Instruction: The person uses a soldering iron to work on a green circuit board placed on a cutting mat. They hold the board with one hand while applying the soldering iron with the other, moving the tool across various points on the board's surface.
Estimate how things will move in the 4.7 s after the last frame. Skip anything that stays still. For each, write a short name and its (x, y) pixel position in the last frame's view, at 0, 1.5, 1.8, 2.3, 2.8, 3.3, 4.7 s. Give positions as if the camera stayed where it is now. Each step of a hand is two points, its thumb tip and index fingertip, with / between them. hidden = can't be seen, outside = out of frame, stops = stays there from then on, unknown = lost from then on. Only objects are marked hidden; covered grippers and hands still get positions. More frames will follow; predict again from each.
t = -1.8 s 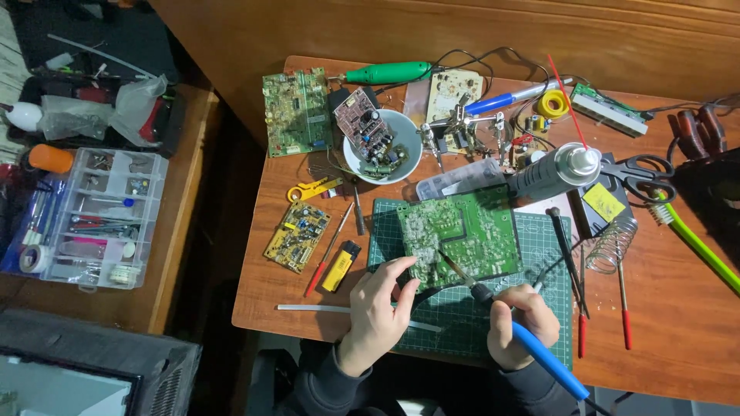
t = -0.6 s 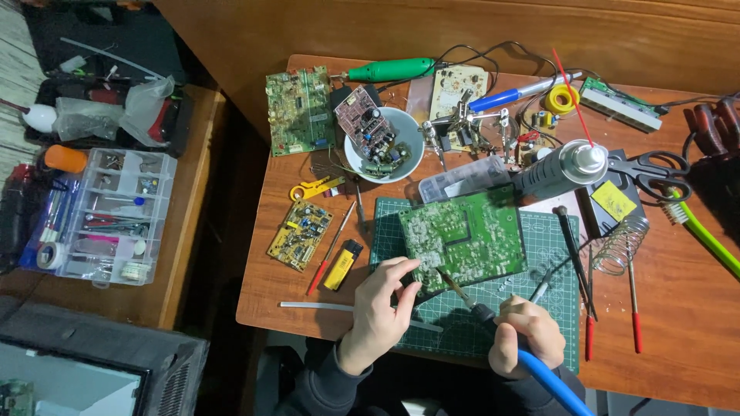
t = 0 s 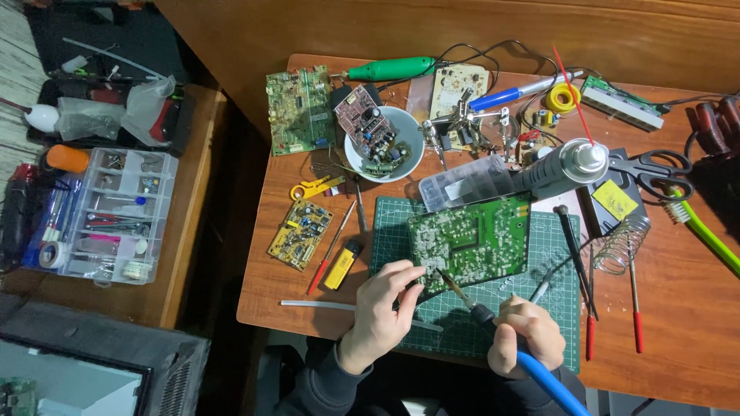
right hand: (506, 323)/(500, 331) (502, 319)/(496, 329) (500, 316)/(494, 326) (503, 320)/(496, 328) (502, 322)/(496, 329) (500, 320)/(494, 327) (501, 341)/(492, 326)

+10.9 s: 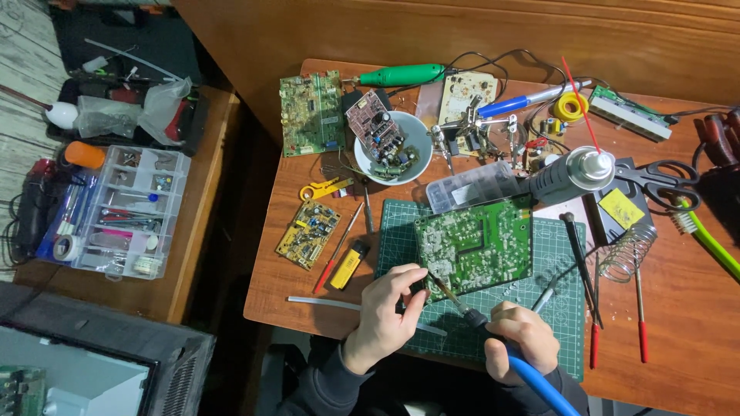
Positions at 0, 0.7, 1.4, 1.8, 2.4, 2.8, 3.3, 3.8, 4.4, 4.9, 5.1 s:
left hand: (425, 295)/(424, 272) (425, 295)/(424, 272) (426, 294)/(424, 272) (425, 294)/(423, 271) (425, 294)/(423, 271) (425, 293)/(423, 272) (425, 294)/(423, 271) (425, 294)/(422, 271) (425, 293)/(421, 276) (423, 293)/(421, 293) (423, 294)/(422, 290)
right hand: (491, 339)/(488, 327) (499, 343)/(493, 329) (495, 347)/(490, 331) (486, 347)/(483, 331) (496, 345)/(491, 330) (489, 343)/(487, 328) (492, 344)/(488, 328) (497, 345)/(491, 329) (508, 347)/(498, 328) (489, 349)/(490, 323) (479, 346)/(486, 319)

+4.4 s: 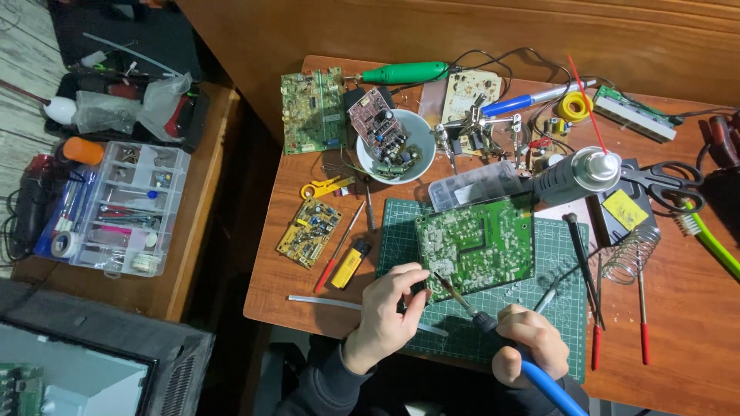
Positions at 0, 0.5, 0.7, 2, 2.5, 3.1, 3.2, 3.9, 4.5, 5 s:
soldering iron with blue handle and black collar: (511, 347) (505, 343) (500, 341) stops
left hand: (427, 294)/(423, 276) (425, 294)/(422, 293) (425, 295)/(424, 291) stops
right hand: (511, 349)/(500, 329) (492, 350)/(493, 324) (481, 347)/(488, 320) stops

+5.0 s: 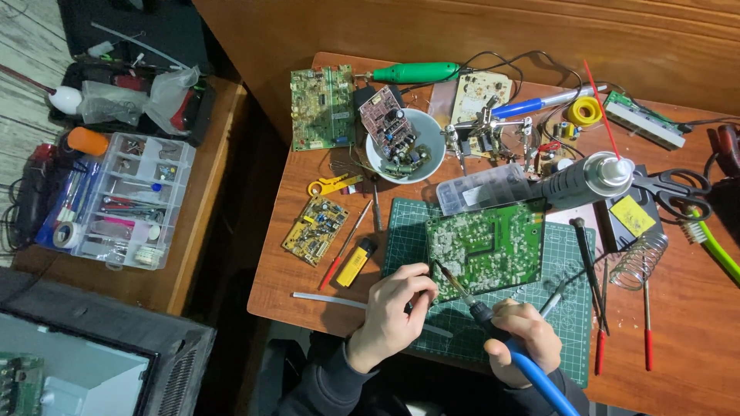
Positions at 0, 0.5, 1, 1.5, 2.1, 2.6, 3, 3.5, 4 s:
right hand: (490, 347)/(496, 322) (503, 345)/(503, 323) (514, 345)/(512, 327) (511, 344)/(509, 324) (506, 344)/(506, 324) (515, 345)/(512, 326) (515, 342)/(512, 325) (512, 340)/(510, 326) (520, 341)/(515, 326)

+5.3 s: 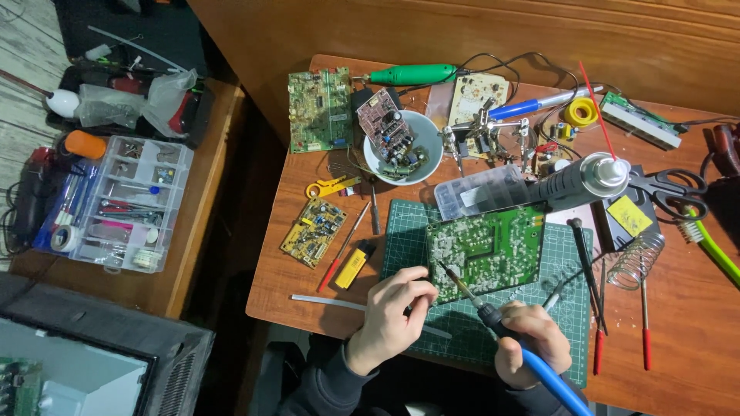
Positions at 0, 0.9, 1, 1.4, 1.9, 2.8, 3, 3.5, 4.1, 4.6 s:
right hand: (508, 344)/(508, 325) (510, 325)/(507, 321) (511, 327)/(507, 322) (511, 323)/(507, 321) (510, 329)/(506, 322) (512, 335)/(509, 328) (504, 332)/(502, 329) (504, 328)/(501, 322) (490, 331)/(491, 322) (492, 330)/(491, 324)

